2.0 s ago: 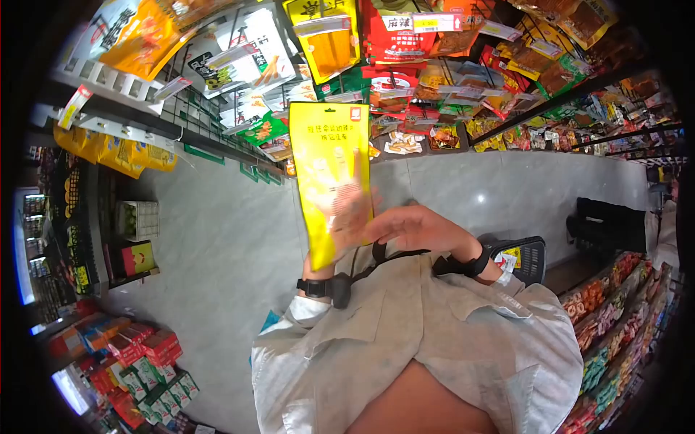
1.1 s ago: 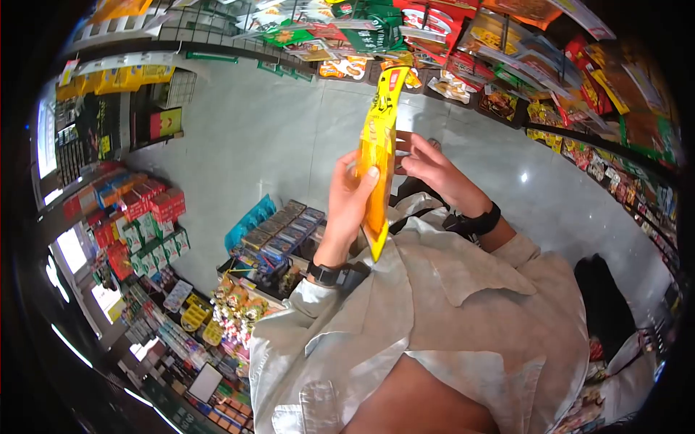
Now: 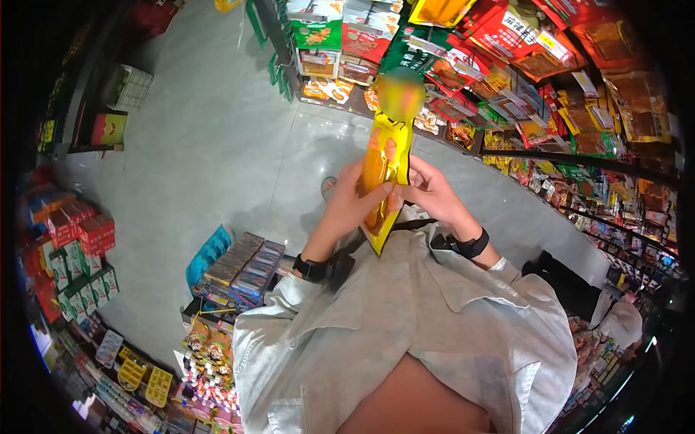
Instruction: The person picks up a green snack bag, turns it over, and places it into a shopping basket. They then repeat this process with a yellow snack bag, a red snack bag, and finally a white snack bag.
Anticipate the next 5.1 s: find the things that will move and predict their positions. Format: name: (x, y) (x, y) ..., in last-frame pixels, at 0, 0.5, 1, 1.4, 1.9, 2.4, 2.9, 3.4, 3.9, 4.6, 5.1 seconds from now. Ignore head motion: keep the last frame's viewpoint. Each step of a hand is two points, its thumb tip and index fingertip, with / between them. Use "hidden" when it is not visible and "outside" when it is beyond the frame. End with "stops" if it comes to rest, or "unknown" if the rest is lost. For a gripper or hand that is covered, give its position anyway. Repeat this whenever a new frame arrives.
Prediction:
yellow snack bag with clear window: (389, 165) (343, 157) (328, 88) (369, 62) (392, 54) (363, 84) (420, 126) (465, 182) (463, 177) (429, 139) (359, 79)
left hand: (380, 187)/(374, 160) (344, 169)/(341, 150) (341, 100)/(319, 85) (381, 69)/(372, 56) (384, 56)/(377, 38) (342, 87)/(348, 63) (390, 114)/(391, 95) (457, 194)/(458, 173) (458, 200)/(462, 176) (424, 165)/(421, 132) (331, 92)/(334, 72)
right hand: (397, 195)/(386, 159) (356, 169)/(345, 138) (353, 96)/(332, 87) (399, 65)/(382, 53) (384, 54)/(385, 39) (344, 88)/(352, 77) (411, 138)/(406, 127) (467, 204)/(462, 185) (477, 205)/(472, 192) (434, 158)/(439, 144) (354, 88)/(360, 80)

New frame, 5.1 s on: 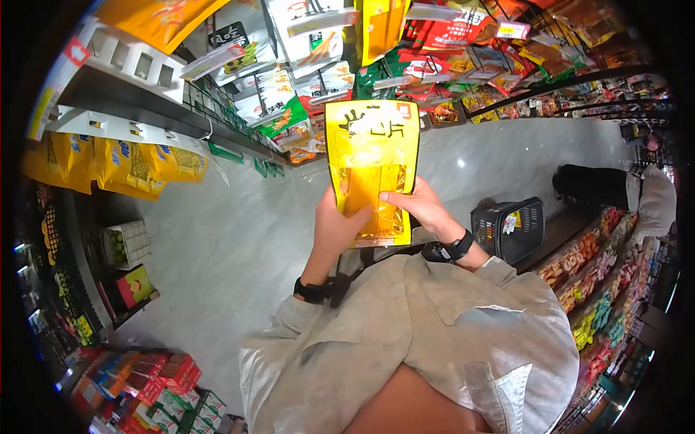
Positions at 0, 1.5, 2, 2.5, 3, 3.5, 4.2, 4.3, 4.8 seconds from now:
yellow snack bag with clear window: (372, 171) (401, 59) (391, 41) (388, 23) stops
left hand: (367, 207)/(354, 184) (389, 70)/(384, 73) (381, 47)/(382, 53) (362, 94)/(357, 85) (314, 167)/(319, 171) (299, 219)/(301, 221) (409, 248)/(406, 245) (397, 241)/(396, 237) (433, 202)/(430, 203)
right hand: (384, 194)/(380, 178) (450, 44)/(448, 40) (446, 45)/(444, 38) (433, 224)/(433, 228) (392, 286)/(391, 283) (395, 313)/(394, 311) (433, 315)/(431, 314) (436, 315)/(434, 313) (465, 302)/(464, 303)

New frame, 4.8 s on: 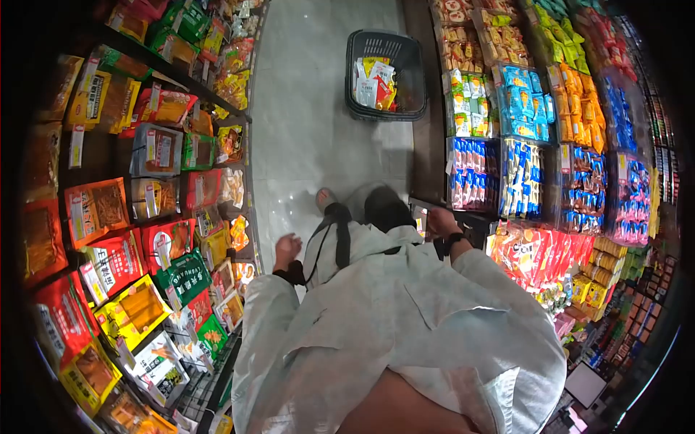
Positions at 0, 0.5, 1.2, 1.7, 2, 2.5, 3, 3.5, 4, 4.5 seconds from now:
white snack bag: (366, 91) (366, 91) (366, 91) (370, 88) (380, 62) (280, 126) (237, 226) (222, 223) (286, 251) (325, 296)
left hand: (291, 235)/(294, 232) (288, 252)/(290, 251) (342, 276)/(345, 275) (359, 287)/(363, 287) (364, 294)/(368, 293) (294, 333)/(298, 329) (280, 295)/(260, 293) (272, 221)/(265, 225) (327, 229)/(321, 238) (358, 280)/(348, 282)
right hand: (427, 214)/(427, 215) (391, 124)/(390, 129) (369, 103)/(372, 105) (367, 98)/(371, 100) (381, 73)/(383, 71) (299, 137)/(284, 138) (272, 233)/(249, 235) (257, 209)/(240, 220) (309, 228)/(301, 241) (345, 279)/(335, 285)

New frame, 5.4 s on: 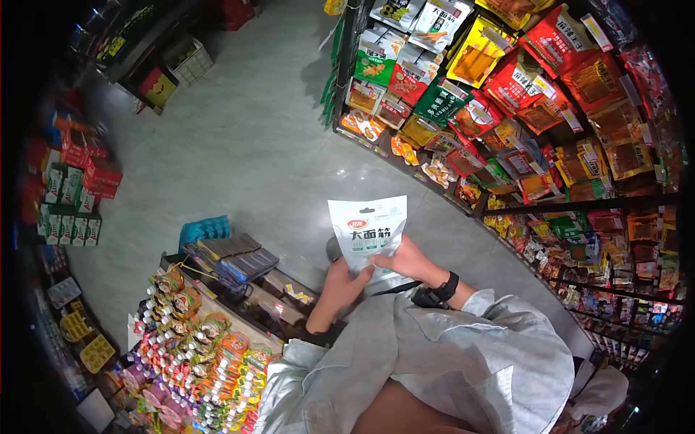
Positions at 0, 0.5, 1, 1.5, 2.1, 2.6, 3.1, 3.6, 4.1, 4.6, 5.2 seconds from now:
white snack bag: (368, 239) (409, 135) (409, 88) (406, 60) (386, 38) (403, 46) (421, 34) (431, 30) (435, 26) stops
left hand: (372, 268)/(369, 254) (413, 161)/(405, 155) (420, 119)/(409, 109) (377, 62)/(375, 52) (361, 49)/(359, 47) (378, 56)/(376, 54) (408, 41)/(404, 37) (423, 42)/(418, 39) (422, 38)/(417, 29) (335, 81)/(335, 89) (330, 148)/(325, 149)
right hand: (374, 258)/(366, 242) (411, 155)/(404, 145) (412, 103)/(416, 87) (401, 57)/(399, 58) (379, 39)/(384, 41) (403, 45)/(407, 45) (438, 31)/(437, 26) (448, 40)/(447, 35) (453, 77)/(454, 76) (349, 225)/(350, 229) (349, 262)/(346, 263)

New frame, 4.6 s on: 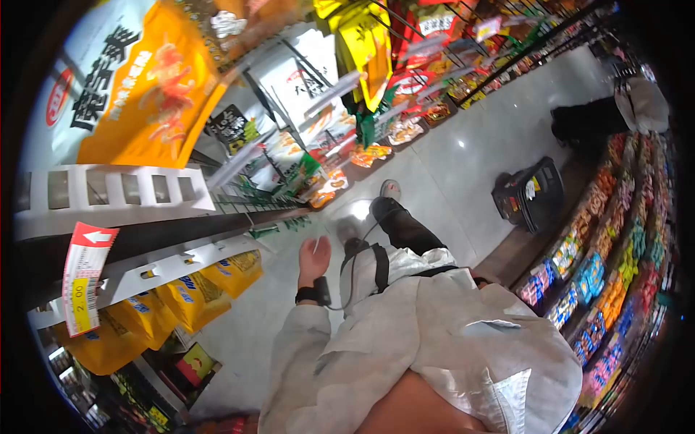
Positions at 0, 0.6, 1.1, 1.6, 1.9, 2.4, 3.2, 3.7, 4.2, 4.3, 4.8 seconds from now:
left hand: (312, 240)/(316, 239) (373, 260)/(371, 263) (438, 238)/(435, 234) (484, 187)/(480, 187) (493, 176)/(487, 177) (522, 201)/(517, 203) (522, 212)/(518, 214) (519, 210)/(514, 212) (516, 213)/(512, 216) (516, 214)/(512, 217) (517, 198)/(514, 200)
right hand: (451, 271)/(452, 269) (473, 279)/(470, 280) (480, 308)/(477, 309) (522, 277)/(519, 277) (536, 237)/(532, 238) (525, 194)/(521, 197) (507, 192)/(507, 192) (518, 191)/(514, 191) (516, 197)/(512, 196) (518, 197)/(514, 197) (533, 202)/(529, 201)

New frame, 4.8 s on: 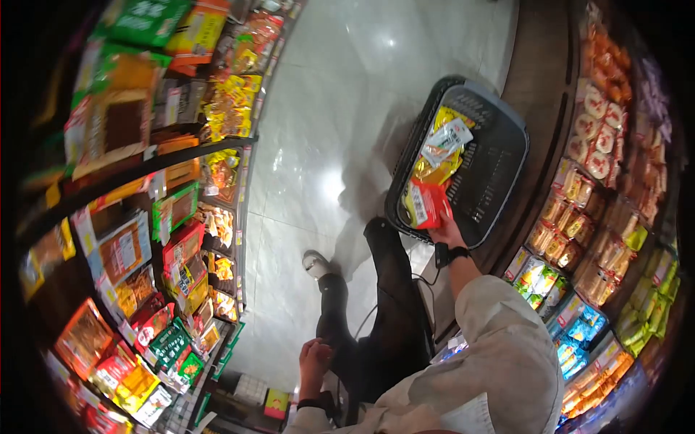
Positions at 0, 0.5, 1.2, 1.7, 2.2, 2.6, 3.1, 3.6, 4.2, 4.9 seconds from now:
red snack bag with crown-shaped top: (427, 204) (386, 255) outside outside outside outside outside outside outside outside
left hand: (316, 344)/(319, 340) (238, 377)/(242, 368) outside outside outside outside outside outside outside outside
right hand: (443, 207)/(436, 203) (402, 271)/(395, 268) outside outside outside outside outside outside outside/(202, 433) outside

